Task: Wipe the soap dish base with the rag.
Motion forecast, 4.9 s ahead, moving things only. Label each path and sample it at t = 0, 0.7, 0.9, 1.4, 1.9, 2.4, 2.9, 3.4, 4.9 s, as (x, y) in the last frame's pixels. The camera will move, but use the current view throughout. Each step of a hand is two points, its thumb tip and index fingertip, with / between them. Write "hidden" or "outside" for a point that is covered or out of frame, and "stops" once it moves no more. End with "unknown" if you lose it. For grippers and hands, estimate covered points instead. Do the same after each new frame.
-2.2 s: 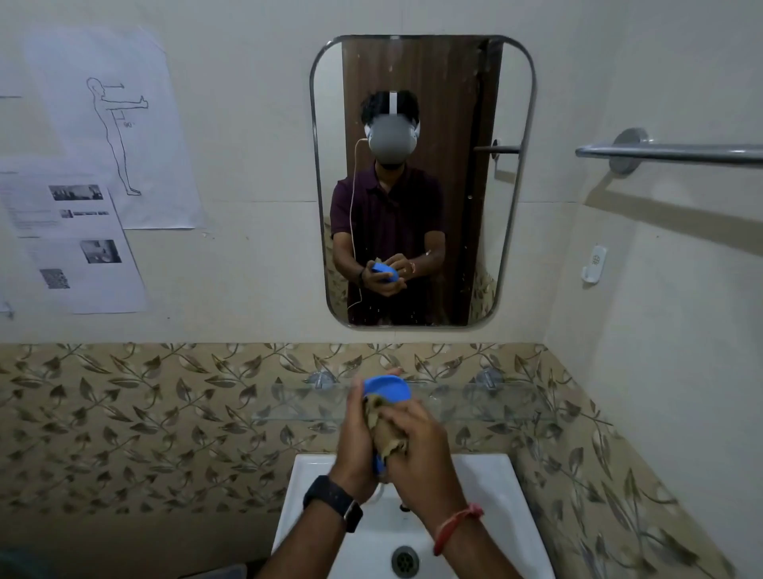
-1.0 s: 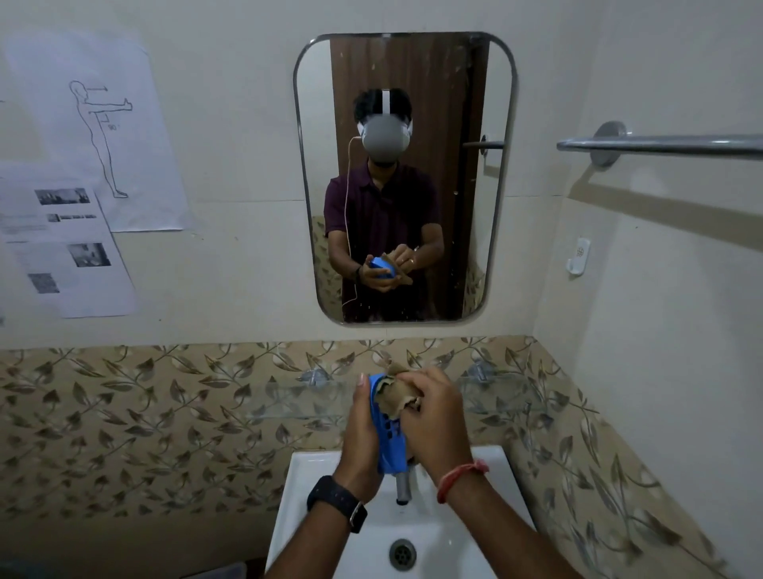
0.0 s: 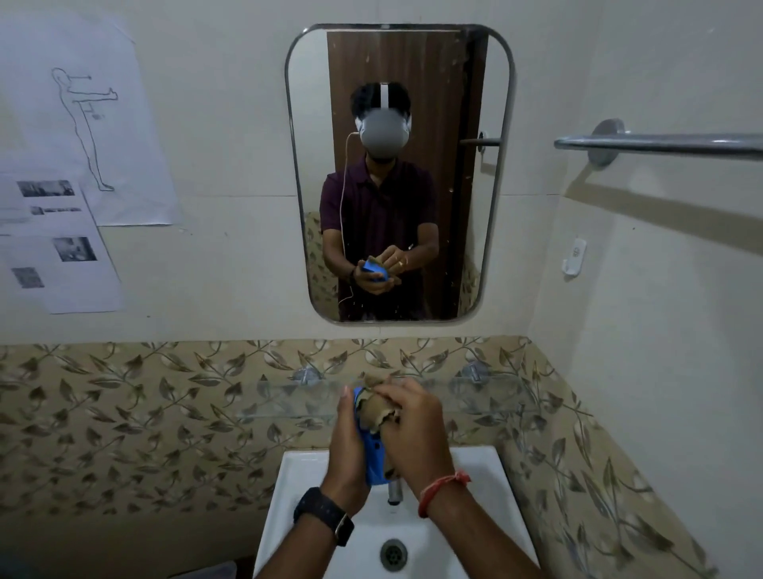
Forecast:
blue soap dish base: (371, 438) (362, 417) (374, 430) (380, 428) (365, 412) (369, 407) (356, 408) (364, 391) (401, 384)
olive-brown rag: (376, 411) (377, 450) (381, 402) (398, 418) (388, 465) (459, 451) (401, 413) (406, 406) (394, 462)
left hand: (351, 387)/(390, 390) (334, 375)/(374, 377) (357, 379)/(396, 386) (356, 379)/(397, 391) (342, 375)/(374, 370) (342, 380)/(353, 372) (370, 391)/(359, 402) (385, 378)/(379, 394) (382, 390)/(380, 402)
right hand: (384, 402)/(371, 381) (377, 440)/(363, 434) (391, 401)/(376, 381) (408, 423)/(394, 413) (379, 459)/(362, 466) (471, 425)/(466, 416) (394, 436)/(389, 430) (383, 419)/(393, 383) (404, 426)/(399, 426)

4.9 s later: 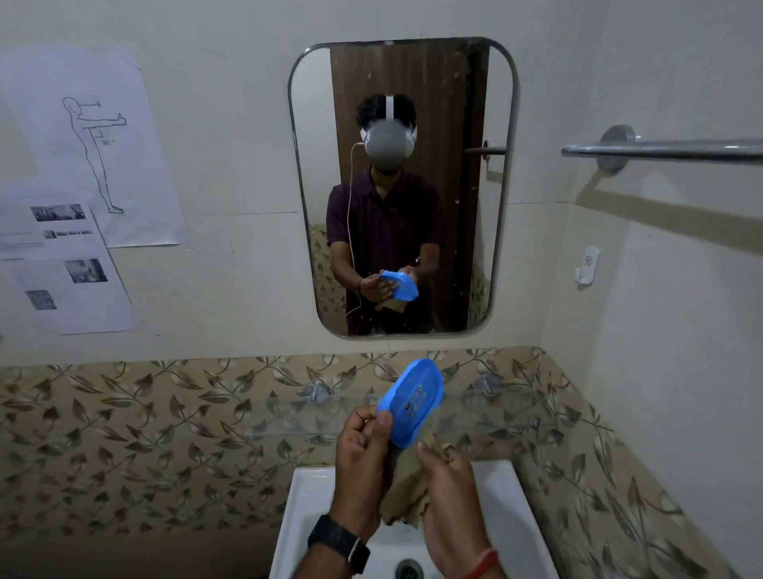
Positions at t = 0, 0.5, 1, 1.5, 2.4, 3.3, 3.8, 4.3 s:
blue soap dish base: (411, 402) (403, 387) (400, 394) (394, 405) (401, 415) (412, 472) (373, 451) (362, 424)
olive-brown rag: (407, 484) (420, 438) (414, 437) (414, 405) (416, 490) (431, 562) (416, 438) (376, 460)
left hand: (392, 408)/(391, 421) (402, 421)/(394, 432) (396, 418)/(390, 430) (393, 423)/(388, 432) (397, 448)/(391, 449) (451, 525)/(415, 404) (386, 445)/(417, 416) (343, 414)/(391, 405)
right hand: (416, 445)/(411, 445) (408, 451)/(396, 445) (407, 442)/(388, 420) (409, 414)/(400, 388) (420, 468)/(411, 455) (420, 477)/(388, 466) (384, 451)/(386, 433) (365, 473)/(347, 442)

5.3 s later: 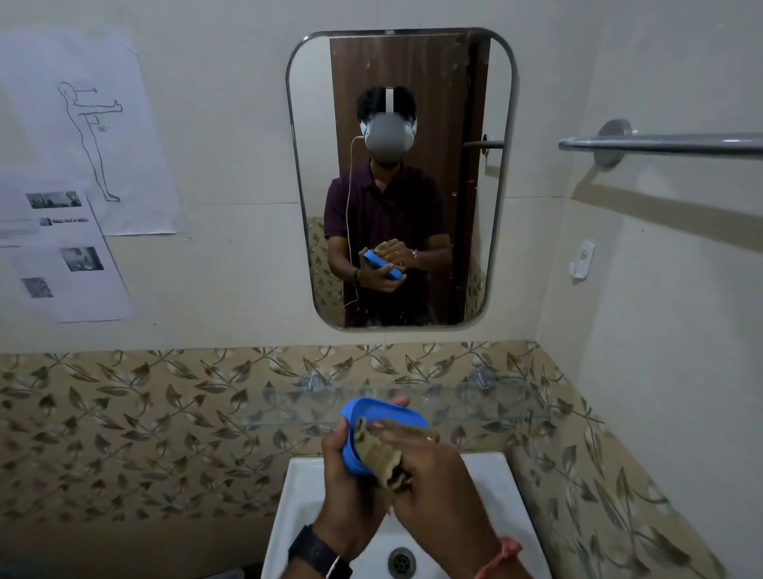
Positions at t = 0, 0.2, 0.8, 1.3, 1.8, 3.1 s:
olive-brown rag: (380, 455) (402, 443) (390, 464) (408, 469) (424, 448) (433, 480)
left hand: (366, 417)/(409, 409) (367, 424)/(415, 412) (382, 439)/(417, 423) (371, 432)/(411, 419) (362, 423)/(397, 410) (411, 468)/(365, 407)
right hand: (365, 445)/(356, 427) (403, 452)/(394, 434) (374, 457)/(360, 449) (397, 453)/(385, 443) (426, 439)/(407, 419) (440, 442)/(429, 430)

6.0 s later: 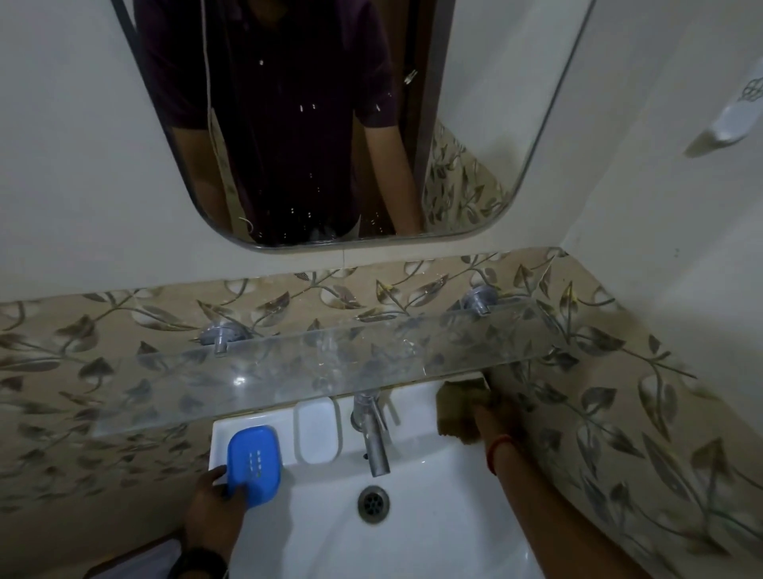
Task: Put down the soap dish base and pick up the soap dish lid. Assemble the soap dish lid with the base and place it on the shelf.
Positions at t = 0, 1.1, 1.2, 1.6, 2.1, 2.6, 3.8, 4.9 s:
blue soap dish base: (254, 464) (249, 494) (260, 495) (345, 519) (395, 543) (409, 551) (401, 538) (350, 366)
white patterned soap dish lid: (317, 430) (346, 547) (350, 573) (400, 494) (417, 493) (426, 494) (429, 501) (372, 348)
left hand: (250, 493)/(228, 481) (236, 533)/(237, 522) (248, 532)/(250, 519) (331, 561)/(340, 539) (402, 559)/(421, 512) (415, 576)/(449, 536) outside/(447, 524) (418, 412)/(379, 375)
right hand: (472, 403)/(479, 402) outside/(329, 561) outside (404, 451)/(399, 471) (399, 490)/(425, 462) (412, 495)/(430, 437) (431, 462)/(438, 449) (344, 340)/(369, 297)

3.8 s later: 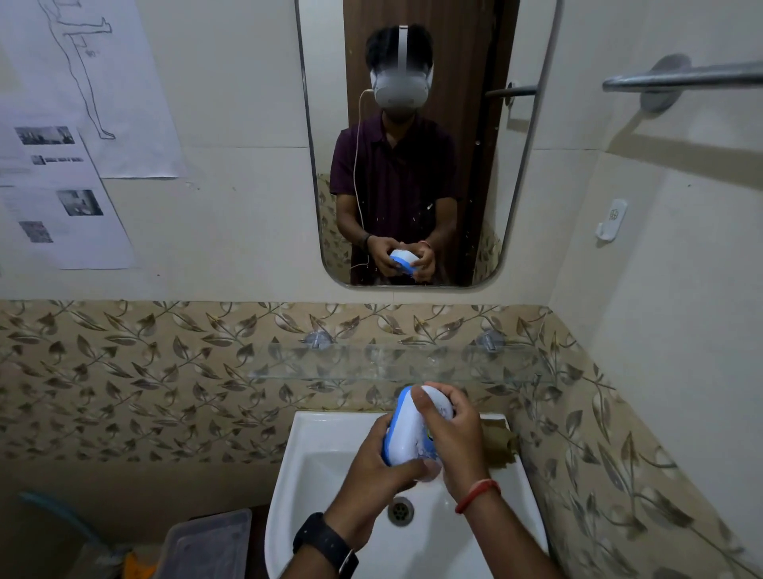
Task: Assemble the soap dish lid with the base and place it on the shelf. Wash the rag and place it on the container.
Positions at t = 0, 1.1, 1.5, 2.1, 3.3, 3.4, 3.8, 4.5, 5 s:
blue soap dish base: (397, 430) (387, 354) (406, 352) stops
white patterned soap dish lid: (420, 430) (402, 350) (404, 335) (399, 347) (404, 342) stops
olive-brown rag: (497, 442) (497, 442) (497, 442) (497, 442) (485, 440) (486, 443) (489, 454) (427, 495) (257, 550)
left hand: (438, 465)/(419, 417) (420, 378)/(403, 360) (382, 351)/(382, 342) (392, 355)/(387, 340) (475, 442)/(481, 448) (476, 441)/(478, 450) (476, 437)/(490, 429) (400, 479)/(424, 447) (196, 528)/(215, 522)
right hand: (417, 389)/(423, 389) (384, 332)/(403, 318) (394, 346)/(393, 312) (391, 359)/(387, 330) (484, 440)/(495, 434) (483, 451)/(494, 441) (496, 451)/(490, 446) (416, 506)/(442, 468) (262, 541)/(254, 514)

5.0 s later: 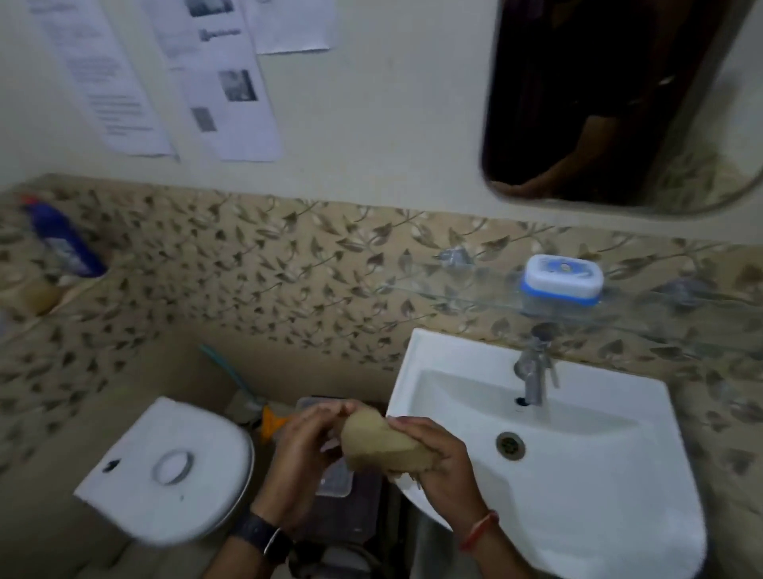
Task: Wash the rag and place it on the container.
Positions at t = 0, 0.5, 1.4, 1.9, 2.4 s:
olive-brown rag: (384, 444) (245, 404) (304, 387) (308, 404) (310, 408)
left hand: (339, 413)/(355, 412) (259, 423)/(264, 402) (291, 416)/(295, 411) (290, 430)/(298, 413) (284, 454)/(289, 439)
right hand: (398, 442)/(391, 416) (286, 415)/(289, 399) (322, 410)/(320, 406) (332, 416)/(331, 414) (337, 419)/(337, 414)

